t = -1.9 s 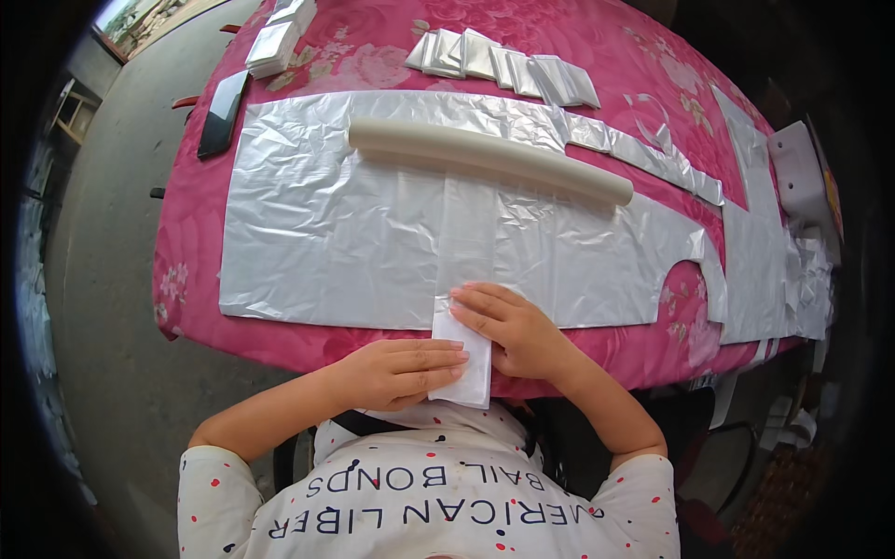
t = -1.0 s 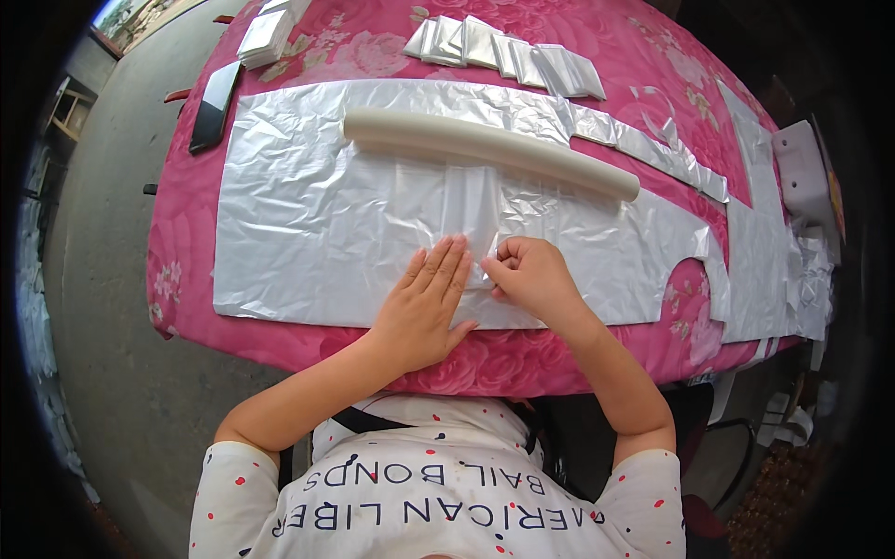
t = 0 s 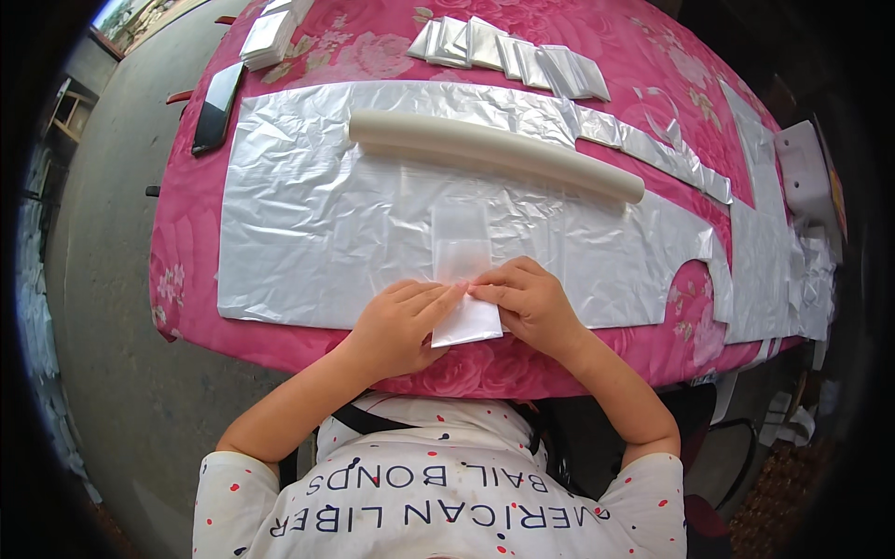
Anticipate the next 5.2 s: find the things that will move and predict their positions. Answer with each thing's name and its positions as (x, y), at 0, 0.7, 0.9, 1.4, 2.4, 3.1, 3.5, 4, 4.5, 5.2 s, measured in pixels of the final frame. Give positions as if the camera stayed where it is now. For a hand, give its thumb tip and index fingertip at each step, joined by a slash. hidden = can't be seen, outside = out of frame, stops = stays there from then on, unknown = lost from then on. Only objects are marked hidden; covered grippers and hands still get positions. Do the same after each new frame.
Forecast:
folded white plastic apron: (464, 284) (468, 254) (467, 256) (449, 224) (589, 84) (519, 64) hidden hidden hidden hidden
bunch of folded white plastic aprons: (508, 56) (508, 56) (508, 56) (508, 56) (508, 56) (507, 58) (544, 101) (488, 255) (492, 244) (492, 267)
left hand: (439, 322)/(465, 283) (487, 297)/(466, 215) (494, 302)/(460, 216) (411, 360)/(424, 340) (367, 108)/(358, 70) (517, 65)/(464, 46) (540, 159)/(489, 63) (502, 330)/(469, 207) (505, 297)/(472, 190) (485, 293)/(472, 228)
right hand: (492, 302)/(476, 292) (483, 248)/(491, 267) (485, 259)/(494, 270) (429, 251)/(420, 209) (599, 84)/(596, 82) (511, 79)/(530, 70) (515, 162)/(582, 76) (458, 299)/(523, 196) (471, 283)/(517, 189) (479, 284)/(490, 226)

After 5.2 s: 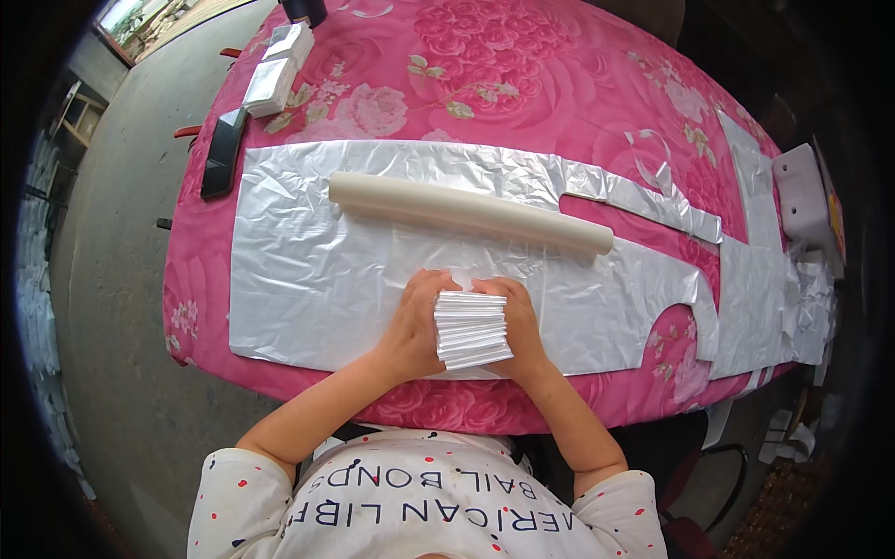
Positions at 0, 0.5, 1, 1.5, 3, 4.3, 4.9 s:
cream plastic tube: (473, 211) (473, 211) (473, 211) (473, 211) (461, 210) (488, 292) (522, 297)
bunch of folded white plastic aprons: (471, 327) (475, 325) (435, 255) (343, 32) (322, 38) stops
thin white plastic apron: (431, 254) (431, 254) (431, 254) (431, 254) (431, 254) (481, 247) (461, 250)
left hand: (469, 342)/(455, 289) (459, 342)/(465, 304) (429, 288)/(412, 235) (326, 227)/(307, 196) (333, 226)/(321, 199) (496, 351)/(496, 300) (539, 375)/(543, 303)
right hand: (465, 333)/(474, 283) (466, 339)/(475, 297) (457, 290)/(444, 255) (356, 38)/(357, 49) (503, 222)/(501, 186) (703, 226)/(704, 224) (582, 319)/(588, 286)

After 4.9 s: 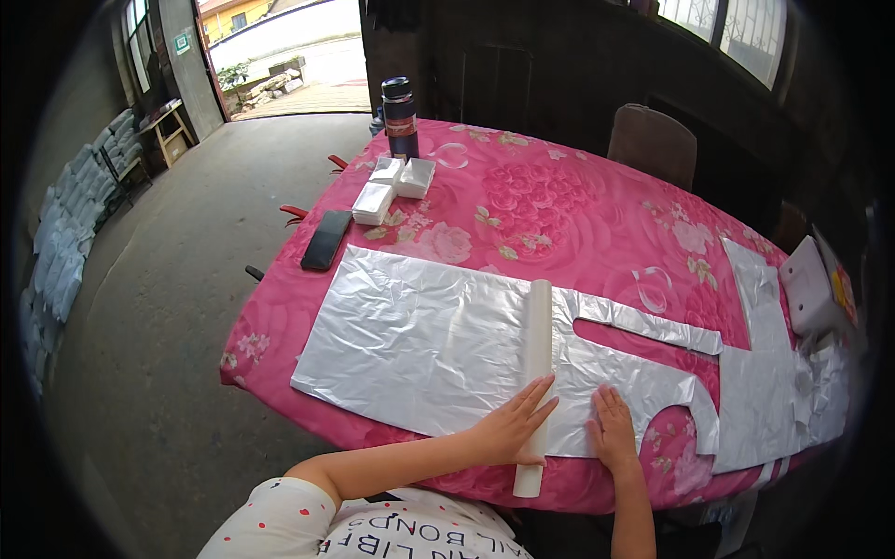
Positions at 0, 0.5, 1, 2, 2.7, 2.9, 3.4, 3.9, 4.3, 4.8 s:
cream plastic tube: (537, 383) (545, 390) stops
thin white plastic apron: (496, 352) (501, 357) (511, 368) (513, 363) (513, 363) (512, 355) (515, 359) (489, 350) (459, 330) (472, 353)
left hand: (546, 458)/(554, 398) (549, 470)/(560, 418) (540, 472)/(556, 424) (354, 318)/(360, 305) (529, 405)/(535, 368) (525, 405)/(532, 368) (529, 408)/(537, 370) (535, 411)/(545, 372) (511, 342)/(519, 314) (519, 280)/(541, 305)
right hand: (589, 424)/(596, 395) (706, 425)/(706, 424) (696, 415)/(700, 415) (511, 496)/(544, 480) (554, 392)/(554, 404) (575, 317)/(560, 325) (718, 284)/(711, 266) (380, 298)/(394, 275) (407, 392)/(406, 350) (552, 422)/(559, 388)

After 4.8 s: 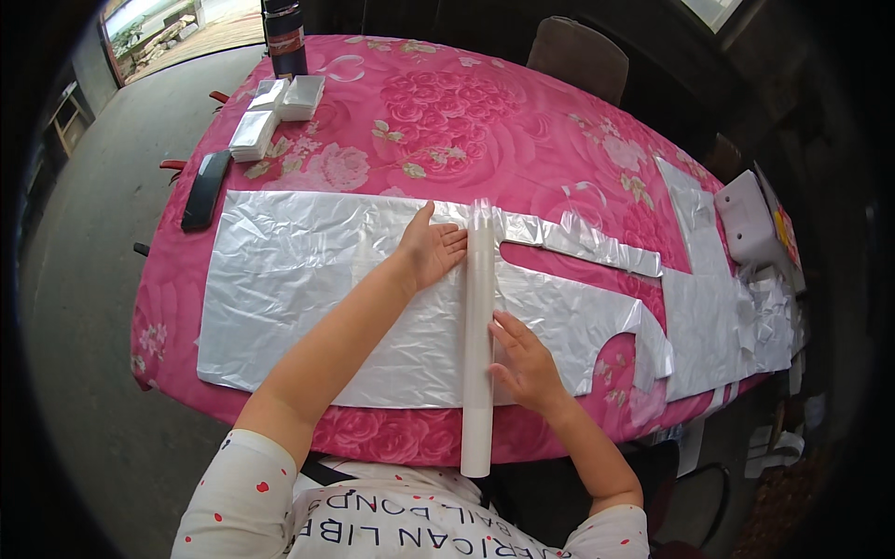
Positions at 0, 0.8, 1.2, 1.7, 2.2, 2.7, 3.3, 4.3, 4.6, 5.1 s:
cream plastic tube: (480, 335) (290, 310) (237, 297) (293, 329) (379, 342) (346, 401) (344, 412) (409, 346) (409, 346) (539, 289)
thin white plastic apron: (385, 296) (256, 301) (225, 285) (277, 312) (381, 328) (371, 362) (372, 371) (410, 322) (414, 317) (415, 325)
left hand: (430, 201)/(459, 227) (202, 379)/(222, 373) (254, 421)/(211, 379) (251, 465)/(312, 425) (343, 455)/(356, 423) (307, 458)/(328, 460) (314, 473)/(321, 467) (396, 411)/(406, 377) (401, 455)/(410, 392) (409, 462)/(423, 405)
right hand: (490, 365)/(492, 325) (324, 341)/(303, 303) (215, 313)/(202, 274) (291, 260)/(304, 233) (374, 294)/(393, 271) (464, 272)/(466, 267) (433, 292)/(436, 299) (459, 231)/(463, 235) (466, 238)/(475, 219) (539, 302)/(549, 272)

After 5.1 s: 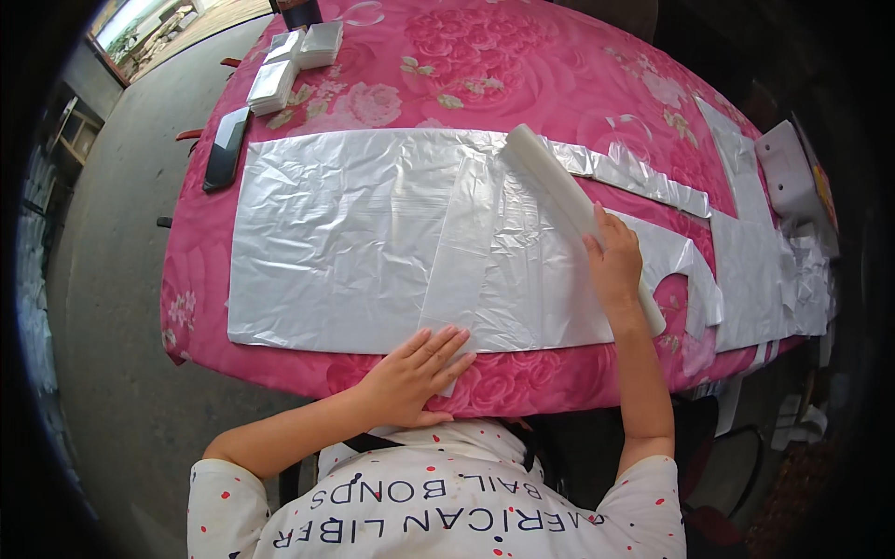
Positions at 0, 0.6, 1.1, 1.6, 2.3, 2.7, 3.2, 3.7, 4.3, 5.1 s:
cream plastic tube: (587, 224) (467, 205) (472, 182) stops
thin white plastic apron: (459, 266) (448, 291) (449, 314) (457, 308) (452, 265) (449, 297) (438, 274) (448, 273) (437, 267) (356, 406)
left hand: (456, 416)/(470, 353) (442, 406)/(470, 374) (423, 408)/(450, 395) (443, 346)/(436, 286) (443, 317)/(447, 268) (431, 345)/(453, 320) (427, 285)/(399, 237) (470, 305)/(451, 242) (448, 309)/(410, 240) (347, 415)/(347, 401)
right hand: (588, 238)/(597, 205) (473, 220)/(458, 188) (480, 349)/(446, 328) (473, 308)/(466, 298) (474, 296)/(464, 258) (481, 316)/(456, 307) (462, 273)/(466, 286) (460, 265)/(472, 285) (454, 273)/(460, 243) (369, 401)/(369, 386)

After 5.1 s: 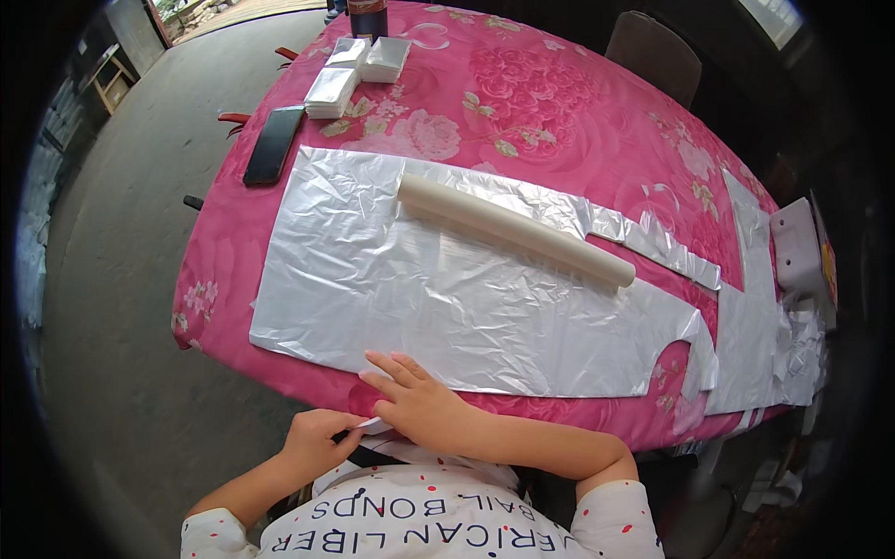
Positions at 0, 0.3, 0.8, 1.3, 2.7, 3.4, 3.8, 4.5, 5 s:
cream plastic tube: (519, 231) (519, 231) (519, 231) (519, 231) (519, 231) (519, 231) (496, 242) (562, 305) (676, 337)
thin white plastic apron: (372, 425) (478, 186) (533, 145) stops
stack of flat white plastic aprons: (461, 286) (461, 286) (461, 286) (502, 299) (490, 311) (485, 301) stops
left hand: (360, 432)/(362, 418) (385, 413)/(384, 386) (438, 395)/(451, 381) (444, 369)/(452, 365) (358, 358)/(385, 329) (357, 362)/(383, 332) (359, 340)/(359, 285) (332, 314)/(315, 260) (328, 311)/(314, 257)
right hand: (386, 422)/(388, 408) (493, 192)/(492, 194) (536, 353)/(538, 327) (507, 375)/(503, 354) (612, 394)/(614, 366) (711, 376)/(721, 359) (564, 292)/(576, 246) (551, 337)/(573, 287) (664, 349)/(688, 322)

